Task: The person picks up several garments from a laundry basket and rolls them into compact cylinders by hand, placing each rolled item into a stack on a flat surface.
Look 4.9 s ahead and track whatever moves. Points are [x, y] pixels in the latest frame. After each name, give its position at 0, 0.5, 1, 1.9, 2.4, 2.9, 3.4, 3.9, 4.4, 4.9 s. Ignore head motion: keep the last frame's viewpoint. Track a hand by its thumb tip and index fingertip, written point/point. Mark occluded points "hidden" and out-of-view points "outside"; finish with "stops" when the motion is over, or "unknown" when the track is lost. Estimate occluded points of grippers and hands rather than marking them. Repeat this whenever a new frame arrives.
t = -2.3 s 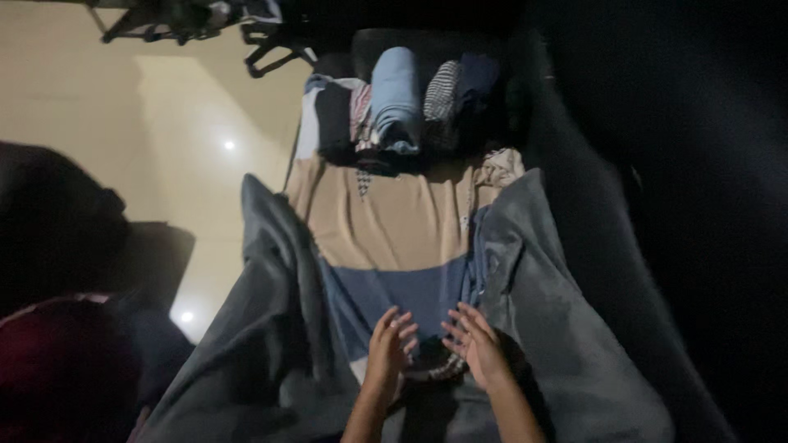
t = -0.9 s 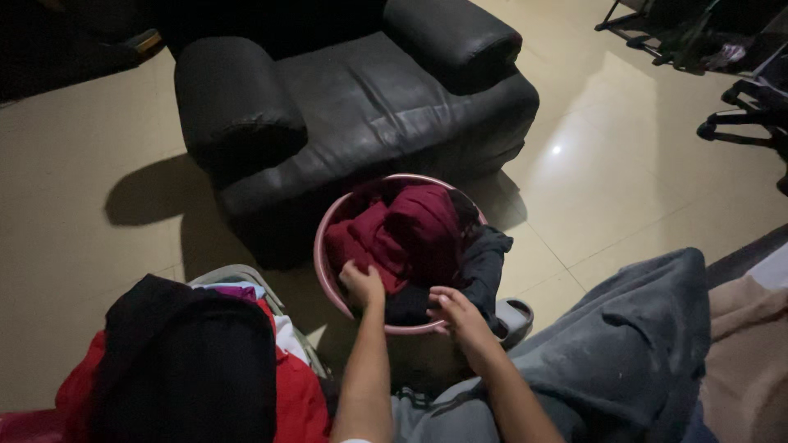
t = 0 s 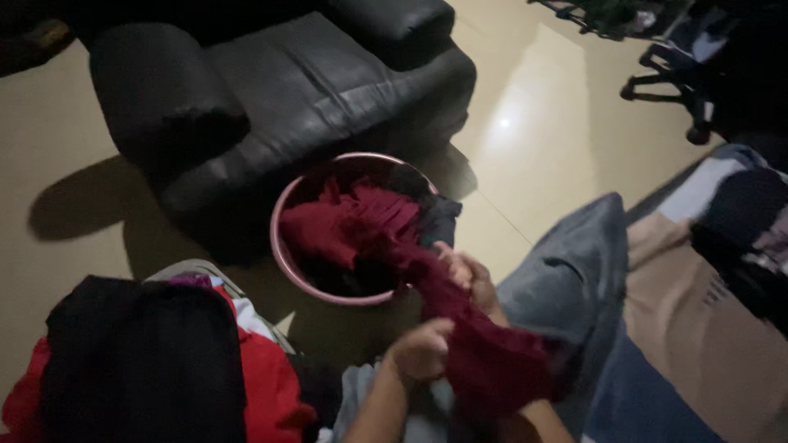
maroon pants: [437, 289] [529, 314] [583, 375] [676, 442] [602, 397] outside outside outside outside outside
left hand: [454, 365]/[486, 353] [418, 289]/[406, 281] [450, 275]/[414, 256] [618, 342]/[613, 326] [542, 279]/[558, 275] outside outside [619, 342]/[635, 358] [688, 365]/[684, 356] [594, 394]/[619, 383]
right hand: [449, 266]/[442, 256] [579, 317]/[549, 284] outside outside outside outside outside outside/[667, 435] outside outside

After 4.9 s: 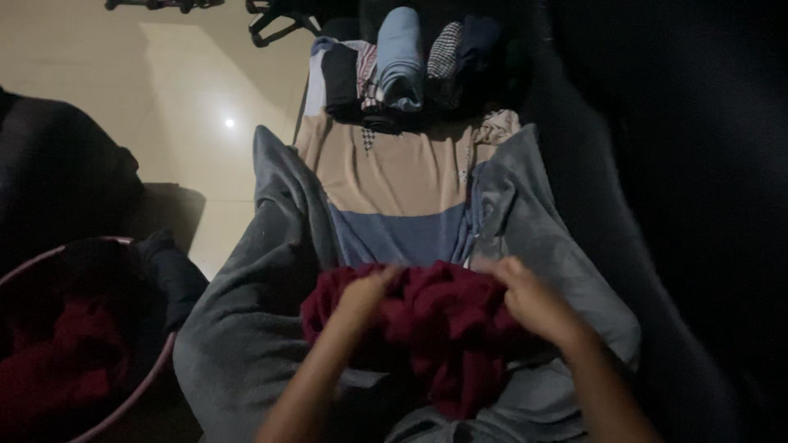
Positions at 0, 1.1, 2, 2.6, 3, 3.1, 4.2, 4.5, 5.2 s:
maroon pants: [431, 322] [439, 237] [405, 238] [411, 144] [406, 206] [410, 204] [424, 207] stops
left hand: [383, 293]/[392, 272] [312, 213]/[319, 195] [355, 146]/[363, 138] [330, 190]/[336, 170] [391, 334]/[389, 334] [393, 336]/[389, 336] [420, 366]/[413, 360] [424, 372]/[421, 367] [422, 353]/[420, 346]
right hand: [515, 290]/[481, 270] [573, 189]/[567, 170] [427, 354]/[429, 339] [448, 246]/[449, 223] [450, 329]/[435, 293] [450, 336]/[440, 313] [421, 92]/[428, 84] [440, 116]/[448, 98] [415, 99]/[403, 87]

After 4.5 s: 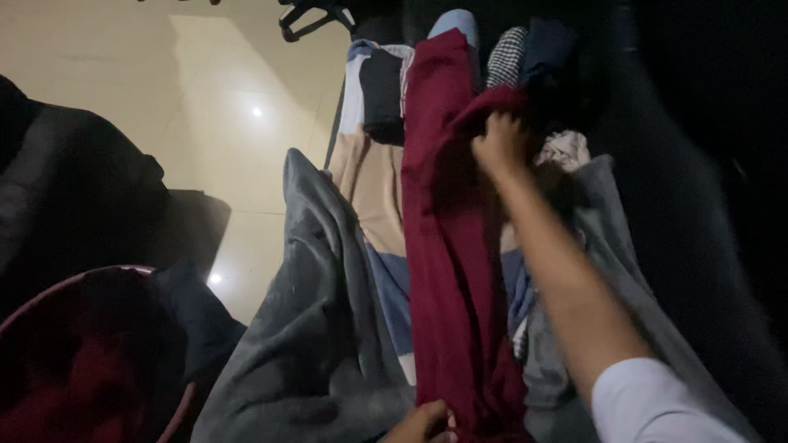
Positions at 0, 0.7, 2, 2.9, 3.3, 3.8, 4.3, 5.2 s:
maroon pants: [456, 246] [454, 242] [436, 230] [435, 216] [433, 207] [442, 252] [440, 264] [436, 299]
left hand: [454, 431]/[449, 424] [451, 408]/[449, 399] [405, 360]/[388, 340] [411, 290]/[397, 278] [439, 315]/[440, 287] [434, 327]/[429, 315] [440, 364]/[440, 299] [431, 397]/[436, 321]
right hand: [480, 134]/[490, 114] [453, 114]/[440, 98] [459, 384]/[439, 344] [442, 337]/[429, 295] [438, 301]/[437, 295] [454, 360]/[435, 297] [447, 307]/[429, 300] [440, 328]/[419, 315]

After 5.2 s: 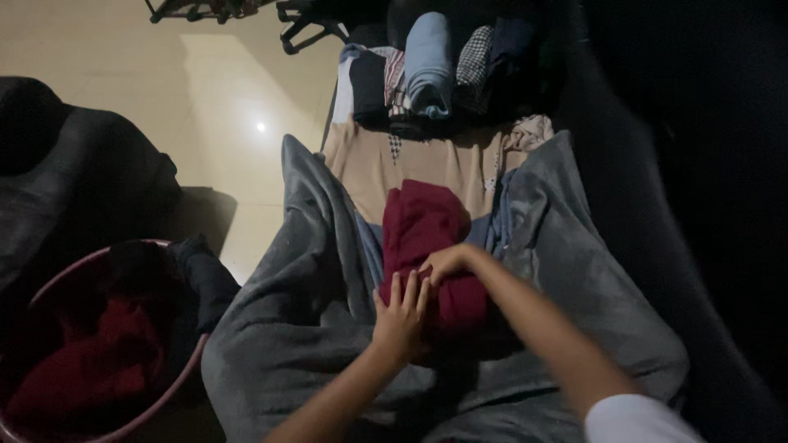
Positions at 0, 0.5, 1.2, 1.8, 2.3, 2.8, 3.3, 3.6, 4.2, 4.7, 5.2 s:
maroon pants: [431, 258] [422, 242] [447, 265] [450, 234] [453, 219] [484, 87] [479, 21] [470, 29] stops
left hand: [429, 343]/[431, 275] [424, 286]/[421, 254] [427, 253]/[400, 240] [400, 266]/[396, 261] [430, 247]/[425, 237] [455, 148]/[450, 143] [445, 154]/[443, 148] [443, 188]/[445, 181] [389, 289]/[387, 278] [216, 359]/[212, 348] [197, 368]/[148, 384]
right hand: [439, 291]/[422, 283] [436, 311]/[420, 256] [445, 258]/[443, 241] [440, 244]/[447, 207] [459, 269]/[481, 243] [497, 158]/[525, 156] [489, 50]/[533, 36] [492, 154]/[521, 135] [414, 292]/[418, 271] [222, 315]/[214, 305] [217, 346]/[222, 350]

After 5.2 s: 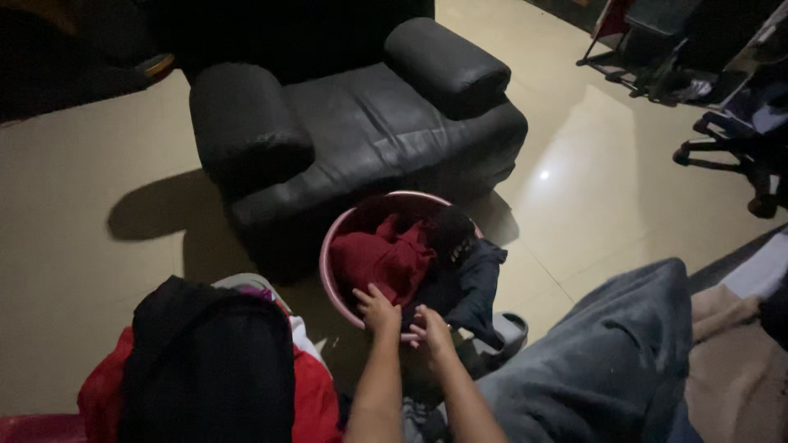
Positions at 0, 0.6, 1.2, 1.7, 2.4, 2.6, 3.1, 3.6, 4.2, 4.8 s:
dark red shirt: [379, 262] [433, 301] outside outside outside outside outside outside outside outside
left hand: [396, 304]/[366, 284] [409, 340]/[412, 336] [604, 374]/[600, 327] outside/[731, 440] [599, 385]/[590, 358] [595, 398]/[579, 363] [560, 345]/[563, 345] [579, 396]/[569, 360] [618, 367]/[622, 343] outside
right hand: [423, 306]/[418, 309] [465, 297]/[454, 302] outside outside outside outside outside outside outside outside

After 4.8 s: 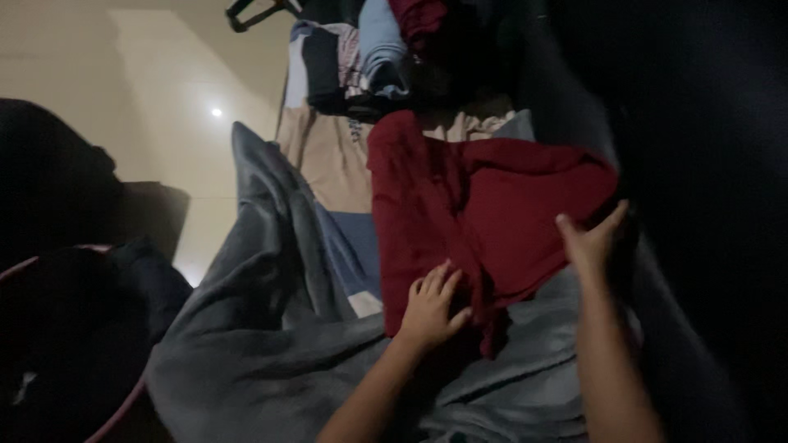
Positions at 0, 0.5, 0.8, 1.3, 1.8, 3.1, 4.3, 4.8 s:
dark red shirt: [462, 221] [430, 233] [430, 240] [425, 243] [432, 242] [415, 221] [418, 236] [410, 255]
left hand: [468, 316]/[459, 274] [441, 352]/[441, 327] [421, 380]/[426, 331] [395, 338]/[379, 291] [419, 347]/[433, 319] [419, 309]/[405, 265] [399, 289]/[409, 254] [404, 283]/[400, 271]
right hand: [562, 219]/[621, 204] [418, 324]/[410, 307] [443, 336]/[427, 292] [489, 275]/[508, 257] [498, 288]/[511, 275] [430, 258]/[425, 256] [449, 287]/[422, 270] [434, 292]/[416, 249]

